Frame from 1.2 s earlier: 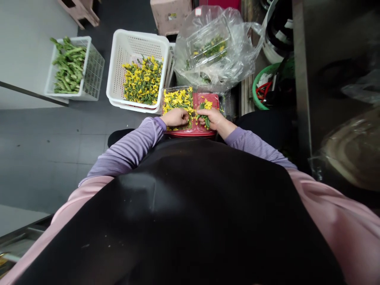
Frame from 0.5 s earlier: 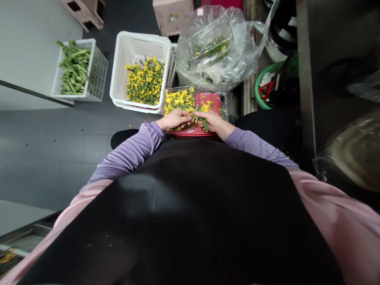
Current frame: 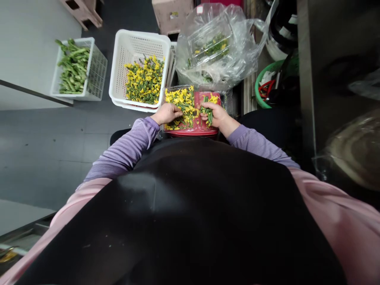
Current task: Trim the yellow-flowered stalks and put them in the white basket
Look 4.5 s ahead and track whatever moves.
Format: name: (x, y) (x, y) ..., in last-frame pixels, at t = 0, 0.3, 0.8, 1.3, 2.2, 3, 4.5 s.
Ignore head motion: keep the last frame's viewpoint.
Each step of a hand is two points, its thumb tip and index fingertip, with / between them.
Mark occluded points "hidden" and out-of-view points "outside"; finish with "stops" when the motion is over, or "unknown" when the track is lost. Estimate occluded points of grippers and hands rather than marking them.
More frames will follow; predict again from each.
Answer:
bunch of yellow-flowered stalks: (209, 110) (206, 113) (202, 117) (196, 116) (204, 114) (200, 117) (207, 112)
right hand: (196, 105)/(199, 106) (194, 110)/(197, 110) (189, 115)/(196, 112) (187, 122)/(190, 116) (194, 110)/(196, 109) (189, 116)/(194, 116) (194, 108)/(198, 109)

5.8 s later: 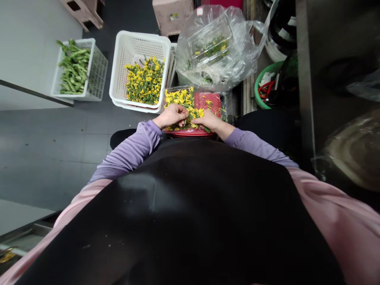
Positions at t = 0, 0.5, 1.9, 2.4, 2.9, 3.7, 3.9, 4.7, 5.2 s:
bunch of yellow-flowered stalks: (199, 117) (202, 118) (199, 114) (207, 111) (205, 114) (202, 117) (202, 117) (207, 108) (207, 111)
left hand: (190, 118)/(187, 119) (190, 114)/(186, 112) (190, 114)/(186, 116) (184, 119)/(183, 120) (183, 116)/(180, 115) (192, 117)/(190, 120) (196, 118)/(190, 121) (187, 120)/(184, 123) (184, 117)/(184, 118)
right hand: (190, 123)/(193, 116) (189, 117)/(193, 115) (190, 117)/(193, 112) (194, 105)/(199, 107) (194, 111)/(199, 112) (188, 115)/(191, 117) (189, 115)/(191, 117) (194, 102)/(195, 105) (194, 107)/(197, 108)

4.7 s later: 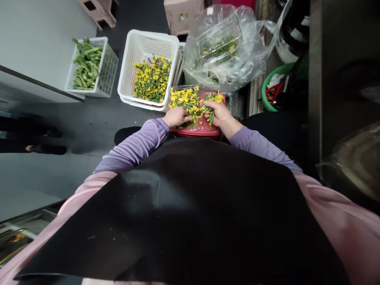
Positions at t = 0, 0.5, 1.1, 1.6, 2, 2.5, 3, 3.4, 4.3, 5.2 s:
bunch of yellow-flowered stalks: (212, 108) (212, 111) (206, 117) (209, 110) (147, 66) hidden hidden hidden hidden hidden
bunch of yellow-flowered stalks: hidden hidden hidden hidden hidden hidden hidden (192, 119) (204, 121) (208, 116)
left hand: (191, 118)/(188, 121) (188, 116)/(188, 116) (194, 116)/(193, 113) (195, 124)/(188, 128) (179, 120)/(184, 121) (182, 125)/(184, 128) (186, 121)/(186, 122) (191, 117)/(188, 118) (186, 125)/(183, 125) (187, 121)/(190, 122)
right hand: (199, 101)/(200, 104) (199, 106)/(202, 107) (194, 118)/(198, 116) (198, 109)/(198, 108) (132, 51)/(141, 57) (190, 119)/(195, 121) (194, 122)/(197, 121) (188, 123)/(192, 123) (196, 117)/(200, 117) (199, 109)/(202, 111)

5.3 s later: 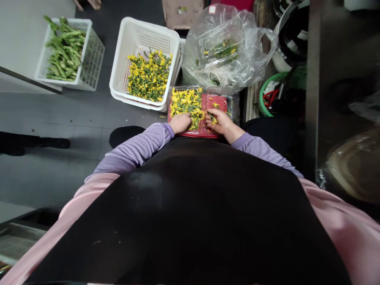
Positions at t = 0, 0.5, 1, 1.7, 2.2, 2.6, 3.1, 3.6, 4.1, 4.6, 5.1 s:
bunch of yellow-flowered stalks: (212, 119) (203, 119) (203, 117) (209, 118) (200, 117) (202, 116) (209, 120) (211, 121) (204, 123) (199, 126) (199, 125)
left hand: (187, 124)/(189, 126) (188, 125)/(189, 125) (191, 119)/(192, 121) (191, 123)/(188, 126) (192, 116)/(192, 117) (195, 114)/(196, 117) (183, 124)/(183, 127) (187, 129)/(189, 128) (194, 114)/(187, 115) (195, 115)/(191, 119) (192, 118)/(190, 121)
right hand: (203, 111)/(207, 114) (198, 122)/(198, 121) (196, 120)/(198, 121) (201, 116)/(206, 115) (193, 120)/(196, 118) (196, 119)/(195, 118) (201, 116)/(202, 114) (202, 114)/(207, 114) (195, 117)/(197, 116) (189, 123)/(194, 126) (191, 125)/(198, 127)

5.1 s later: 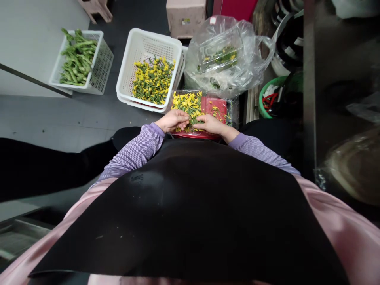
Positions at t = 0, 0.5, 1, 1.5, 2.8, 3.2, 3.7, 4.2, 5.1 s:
bunch of yellow-flowered stalks: (199, 126) (197, 125) (197, 125) (203, 123) (201, 126) (215, 118) (208, 127) (203, 123) (205, 122)
left hand: (192, 120)/(190, 122) (192, 123)/(192, 124) (191, 123)/(193, 123) (188, 119)/(186, 121) (196, 127)/(192, 131) (188, 120)/(186, 122) (194, 123)/(191, 124) (196, 117)/(191, 120) (197, 122)/(195, 126)
right hand: (192, 126)/(198, 128) (191, 129)/(193, 129) (191, 129)/(196, 129) (195, 121)/(201, 121) (194, 131)/(196, 130) (206, 110)/(209, 111) (195, 121)/(199, 120) (195, 121)/(196, 119) (192, 115)/(199, 115)

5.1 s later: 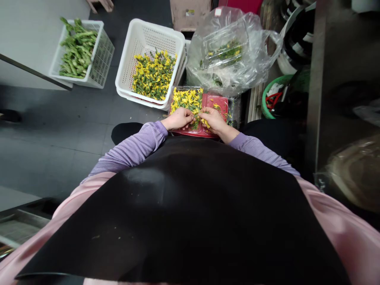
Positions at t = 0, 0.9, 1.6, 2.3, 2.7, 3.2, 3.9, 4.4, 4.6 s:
bunch of yellow-flowered stalks: (205, 120) (206, 129) (204, 124) (207, 121) (207, 121) (205, 123) (202, 122) (198, 122) (199, 120)
left hand: (197, 120)/(195, 124) (188, 126)/(188, 129) (196, 121)/(191, 121) (197, 113)/(193, 115) (196, 118)/(192, 120) (190, 121)/(187, 122) (191, 116)/(189, 121) (193, 122)/(190, 125) (195, 114)/(191, 119)
right hand: (192, 113)/(199, 113) (197, 120)/(200, 123) (195, 123)/(197, 121) (194, 112)/(201, 114) (196, 110)/(202, 113) (194, 115)/(198, 117) (194, 123)/(195, 122) stops

